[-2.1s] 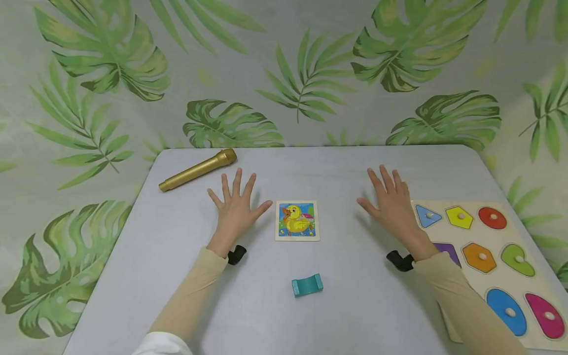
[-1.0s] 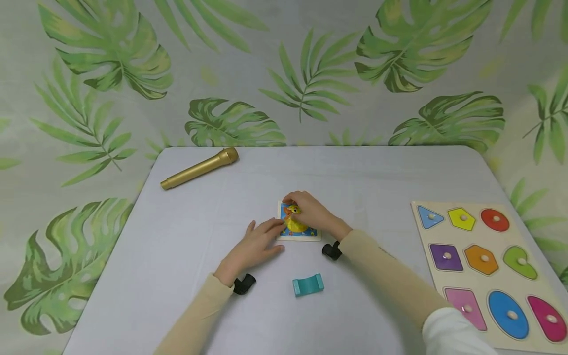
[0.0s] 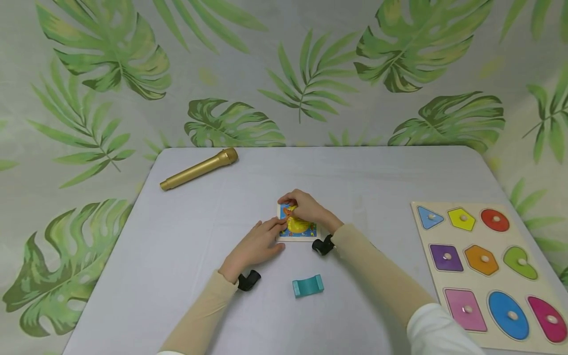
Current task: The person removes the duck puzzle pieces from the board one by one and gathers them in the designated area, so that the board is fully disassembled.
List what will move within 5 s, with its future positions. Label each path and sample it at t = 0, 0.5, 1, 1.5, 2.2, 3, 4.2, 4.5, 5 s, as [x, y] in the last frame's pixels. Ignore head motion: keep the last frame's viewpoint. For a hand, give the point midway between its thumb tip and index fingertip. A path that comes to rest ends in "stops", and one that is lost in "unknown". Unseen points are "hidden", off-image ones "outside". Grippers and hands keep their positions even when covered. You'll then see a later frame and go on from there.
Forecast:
blue puzzle piece with orange beak: [287, 210] [286, 210] [287, 208] [335, 197] [339, 198] stops
puzzle piece with duck's head: [294, 210] [294, 210] [294, 210] [294, 210] [294, 210] [296, 210] [297, 208] [304, 202] [350, 197]
right hand: [291, 208] [285, 207] [288, 204] [337, 192] [341, 194] [300, 211] [299, 205] [310, 196] [354, 192]

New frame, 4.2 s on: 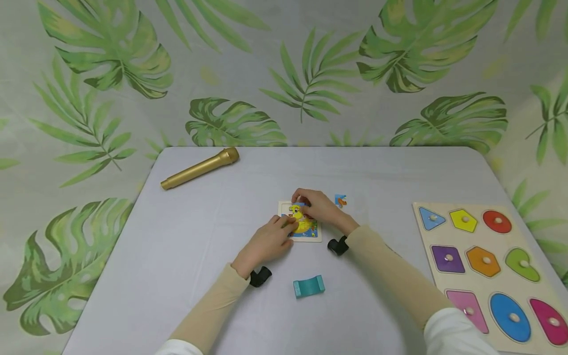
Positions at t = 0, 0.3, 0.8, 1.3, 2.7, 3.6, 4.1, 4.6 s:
puzzle piece with duck's head: [298, 208] [306, 202] [352, 197] stops
blue and green corner puzzle piece: [310, 209] [310, 209] [310, 209] [310, 209] [312, 211] [342, 201] [371, 199] [369, 201]
right hand: [300, 205] [311, 196] [355, 193] [359, 196] [313, 215] [344, 196] [374, 196] [372, 197]

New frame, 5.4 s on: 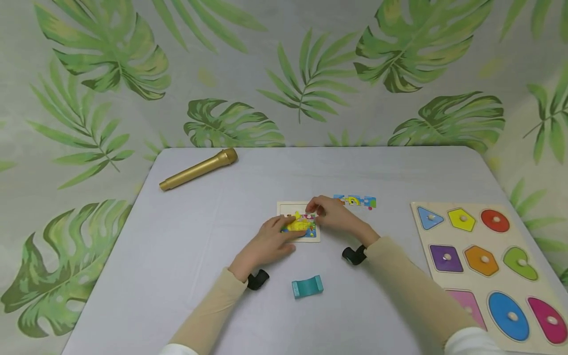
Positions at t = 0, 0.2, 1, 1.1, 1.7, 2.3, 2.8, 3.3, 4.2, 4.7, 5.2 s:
pink puzzle piece with duck's tail: [311, 219] [311, 219] [309, 217] [312, 216] [365, 214] [367, 215] stops
yellow duck body puzzle piece: [298, 220] [298, 220] [298, 220] [298, 220] [298, 220] [298, 220] [298, 220] [296, 219] [311, 214] [352, 212] [353, 214]
right hand: [315, 216] [315, 217] [312, 213] [315, 211] [367, 209] [367, 210] [321, 211] [301, 216] [315, 207] [355, 205] [357, 208]

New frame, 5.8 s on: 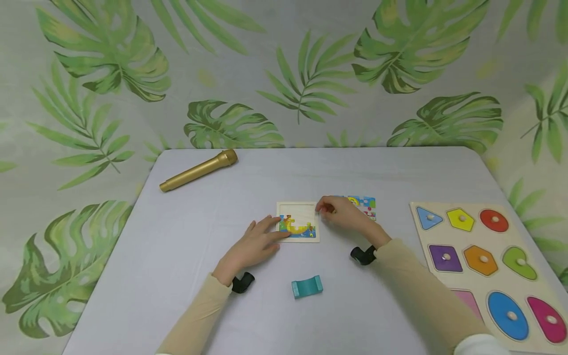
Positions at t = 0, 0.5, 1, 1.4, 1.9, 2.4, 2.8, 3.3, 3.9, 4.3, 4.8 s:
blue and yellow edge puzzle piece: [286, 221] [285, 220] [285, 218] [298, 215] [336, 213] [337, 213] hidden hidden hidden [337, 212] [337, 212]
blue water corner puzzle piece: [310, 232] [310, 232] [310, 232] [310, 232] [310, 232] [310, 232] [310, 232] [310, 231] [314, 227] [353, 228] [371, 231]
right hand: [323, 212] [296, 217] [292, 215] [303, 210] [341, 208] [341, 209] [329, 215] [313, 223] [319, 221] [356, 220] [375, 224]

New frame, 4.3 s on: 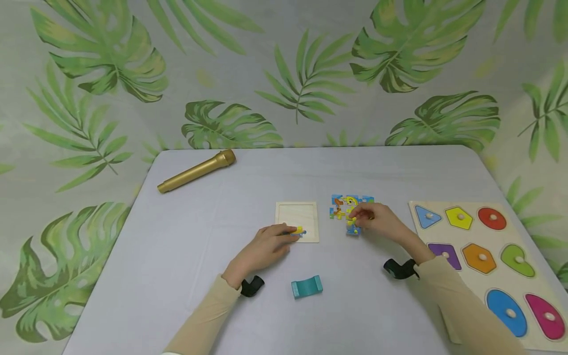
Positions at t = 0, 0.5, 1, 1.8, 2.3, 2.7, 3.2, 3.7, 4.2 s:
blue water corner puzzle piece: [352, 228] [370, 231] stops
puzzle piece with yellow belly and water: [300, 231] [300, 231] [300, 231] [296, 231] [303, 229] [345, 228] [352, 229] stops
left hand: [297, 242] [297, 242] [293, 243] [287, 243] [287, 243] [287, 243] [287, 243] [287, 243] [282, 246]
right hand: [355, 220] [374, 224] [352, 223] [302, 227] [308, 221] [348, 221] [356, 223] [331, 224] [294, 224]

